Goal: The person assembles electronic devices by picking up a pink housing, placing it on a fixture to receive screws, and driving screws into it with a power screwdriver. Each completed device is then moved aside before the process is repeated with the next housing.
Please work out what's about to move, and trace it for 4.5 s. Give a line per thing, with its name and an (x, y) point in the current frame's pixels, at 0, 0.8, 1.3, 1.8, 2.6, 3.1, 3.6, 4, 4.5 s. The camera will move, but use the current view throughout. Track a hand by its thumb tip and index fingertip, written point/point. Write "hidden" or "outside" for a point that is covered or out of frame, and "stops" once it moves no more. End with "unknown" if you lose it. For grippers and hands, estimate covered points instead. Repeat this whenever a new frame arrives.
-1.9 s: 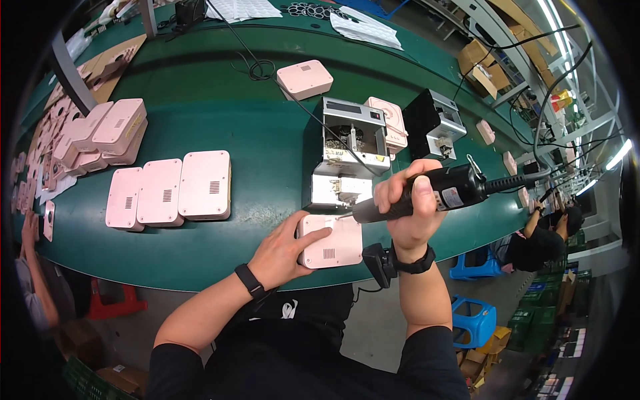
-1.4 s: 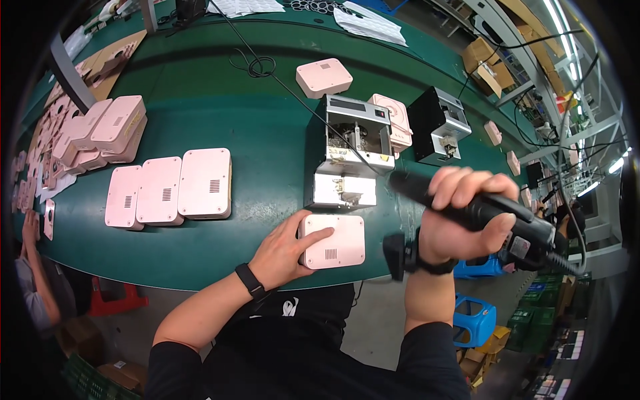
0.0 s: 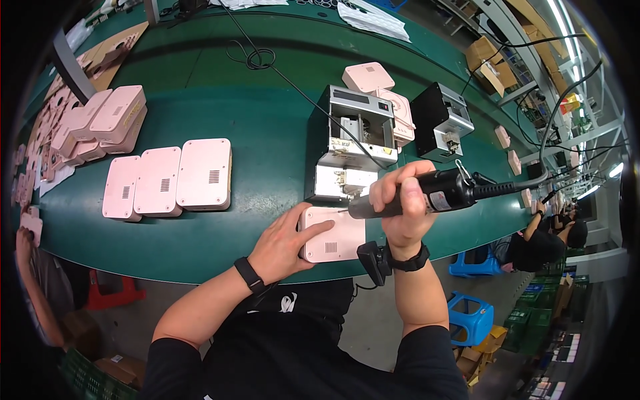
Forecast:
black power screwdriver: (415, 195) (421, 198) (399, 198) (432, 172) (408, 251) (445, 205) (445, 244) (431, 243) (444, 191)
left hand: (313, 259)/(332, 222) (328, 256)/(345, 221) (329, 256)/(347, 222) (317, 255)/(335, 218) (305, 252)/(323, 215) (308, 252)/(324, 216) (305, 251)/(322, 215) (306, 251)/(323, 214) (314, 254)/(331, 218)
right hand: (408, 182)/(403, 176) (420, 184)/(410, 171) (383, 185)/(382, 174) (431, 152)/(422, 146) (408, 252)/(401, 231) (448, 189)/(436, 174) (454, 233)/(441, 216) (432, 235)/(427, 222) (451, 172)/(442, 160)

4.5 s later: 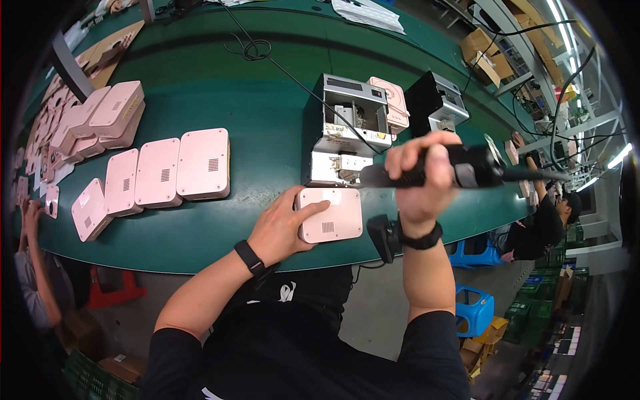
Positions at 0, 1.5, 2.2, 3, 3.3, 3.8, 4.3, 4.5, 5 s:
black power screwdriver: (435, 170) (377, 239) (429, 196) (422, 188) (459, 188) (485, 166) (420, 146) (424, 174) (409, 180)
pink device housing: (329, 215) (304, 222) (284, 165) (303, 47) stops
pink device housing: (203, 163) (203, 163) (203, 163) (202, 145) (223, 166) (285, 227) (309, 220) stops
left hand: (311, 240)/(327, 203) (311, 243)/(319, 203) (241, 169)/(254, 182) (251, 173)/(241, 127) (239, 201)/(239, 166) (271, 258)/(285, 222) (294, 248)/(312, 209) stops
right hand: (441, 150)/(432, 140) (380, 251)/(372, 218) (425, 179)/(423, 171) (419, 171)/(418, 167) (474, 178)/(461, 163) (501, 141)/(486, 125) (422, 123)/(413, 123) (420, 154)/(410, 149) (400, 167)/(396, 162)

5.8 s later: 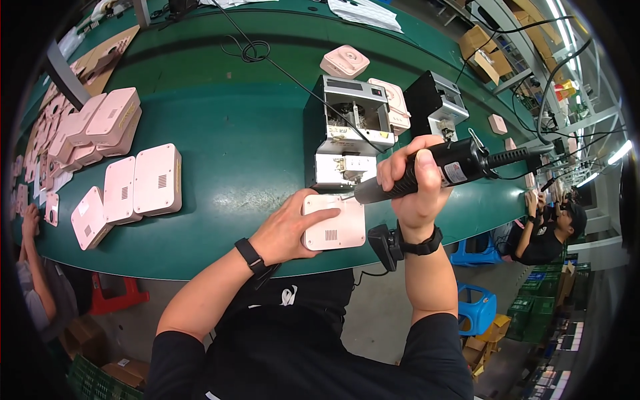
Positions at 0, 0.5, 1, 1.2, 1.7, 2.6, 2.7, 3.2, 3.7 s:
black power screwdriver: (425, 172) (417, 161) (414, 174) (417, 185) (423, 186) (412, 175) (410, 173) (407, 172) (427, 150)
pink device housing: (334, 222) (335, 223) (335, 221) (336, 221) (336, 223) (332, 224) (334, 223) (334, 223) (348, 223)
left hand: (317, 249)/(339, 212) (317, 249)/(340, 213) (331, 259)/(338, 198) (334, 259)/(338, 198) (334, 257)/(333, 194) (322, 249)/(334, 213) (323, 249)/(335, 212) (322, 248)/(335, 212) (334, 250)/(348, 211)
right hand: (424, 153)/(411, 146) (415, 142)/(402, 137) (411, 160)/(401, 151) (417, 173)/(406, 160) (423, 175)/(413, 162) (405, 169)/(398, 160) (406, 171)/(398, 161) (411, 173)/(402, 163) (424, 131)/(417, 127)

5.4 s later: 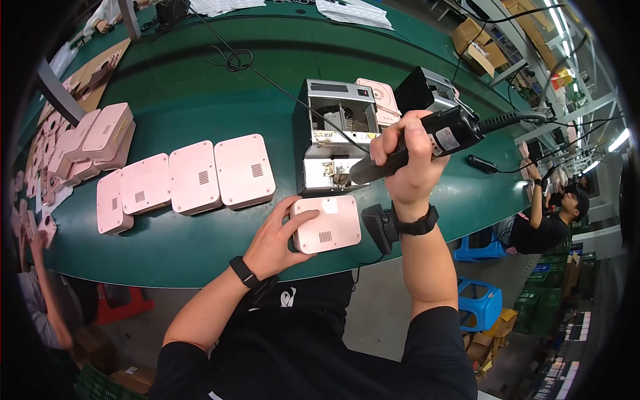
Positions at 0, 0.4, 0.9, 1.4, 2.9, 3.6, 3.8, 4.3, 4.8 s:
black power screwdriver: (418, 146) (437, 219) (433, 223) (437, 215) (439, 230) (435, 222) (439, 212) (413, 155) (435, 185)
right hand: (416, 127)/(408, 120) (443, 208)/(431, 196) (439, 213)/(427, 200) (449, 202)/(433, 195) (445, 230)/(433, 212) (404, 221)/(403, 215) (426, 204)/(422, 192) (412, 133)/(403, 129) (440, 164)/(425, 155)

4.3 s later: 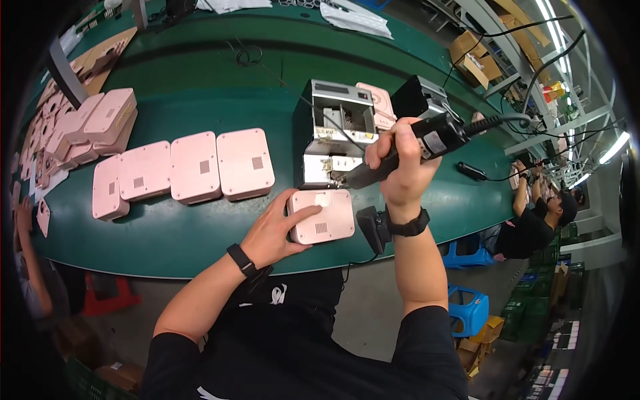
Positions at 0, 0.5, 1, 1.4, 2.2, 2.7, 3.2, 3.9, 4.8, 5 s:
black power screwdriver: (408, 152) (428, 179) (421, 197) (404, 224) (412, 149) (376, 235) (361, 239) (451, 257) (426, 154) (411, 138)
pink device housing: (321, 216) (320, 214) (316, 212) (319, 212) (319, 213) (312, 212) (311, 211) (211, 93) (252, 59) (252, 59)
pink device housing: (245, 163) (245, 163) (245, 163) (245, 163) (245, 163) (245, 163) (245, 163) (245, 163) (284, 230) (293, 228)
left hand: (307, 244)/(318, 209) (306, 244)/(318, 208) (304, 243)/(317, 208) (306, 244)/(319, 209) (307, 244)/(319, 208) (310, 243)/(320, 207) (311, 239)/(319, 205) (203, 101)/(212, 107) (277, 266)/(280, 228) (279, 258)/(286, 217)
right hand: (408, 131)/(400, 128) (434, 159)/(419, 151) (429, 177)/(413, 171) (414, 219)/(401, 205) (417, 132)/(406, 128) (378, 242)/(370, 212) (334, 249)/(343, 218) (490, 252)/(466, 238) (426, 129)/(416, 128) (406, 116)/(398, 119)

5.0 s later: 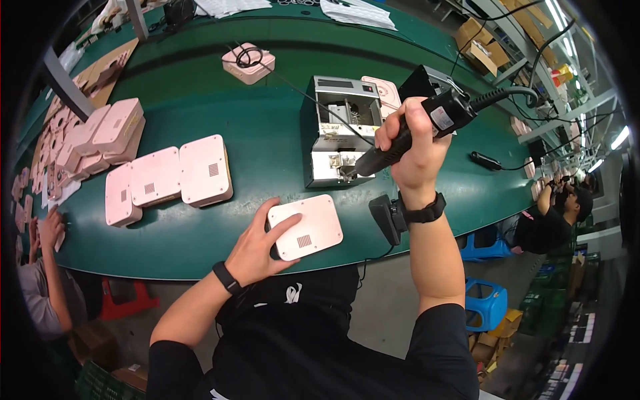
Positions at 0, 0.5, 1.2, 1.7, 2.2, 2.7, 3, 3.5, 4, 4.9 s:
black power screwdriver: (417, 130) (407, 167) (430, 161) (414, 155) (402, 159) (416, 144) (401, 162) (379, 186) (417, 142) (408, 217)
pink device housing: (305, 227) (313, 223) (324, 220) (334, 215) (335, 214) (347, 215) (346, 215) (343, 214) (319, 217) hidden
left hand: (292, 258)/(297, 217) (300, 255)/(310, 214) (310, 247)/(322, 207) (322, 243)/(333, 203) (322, 243)/(335, 202) (333, 242)/(347, 202) (333, 242)/(347, 203) (332, 242)/(347, 205) (305, 246)/(316, 207) unknown
right hand: (410, 108)/(403, 111) (406, 147)/(396, 145) (429, 138)/(417, 137) (411, 133)/(400, 133) (400, 141)/(390, 141) (417, 121)/(404, 121) (398, 145)/(386, 138) (359, 178)/(358, 163) (417, 122)/(407, 119) (407, 211)/(397, 198)

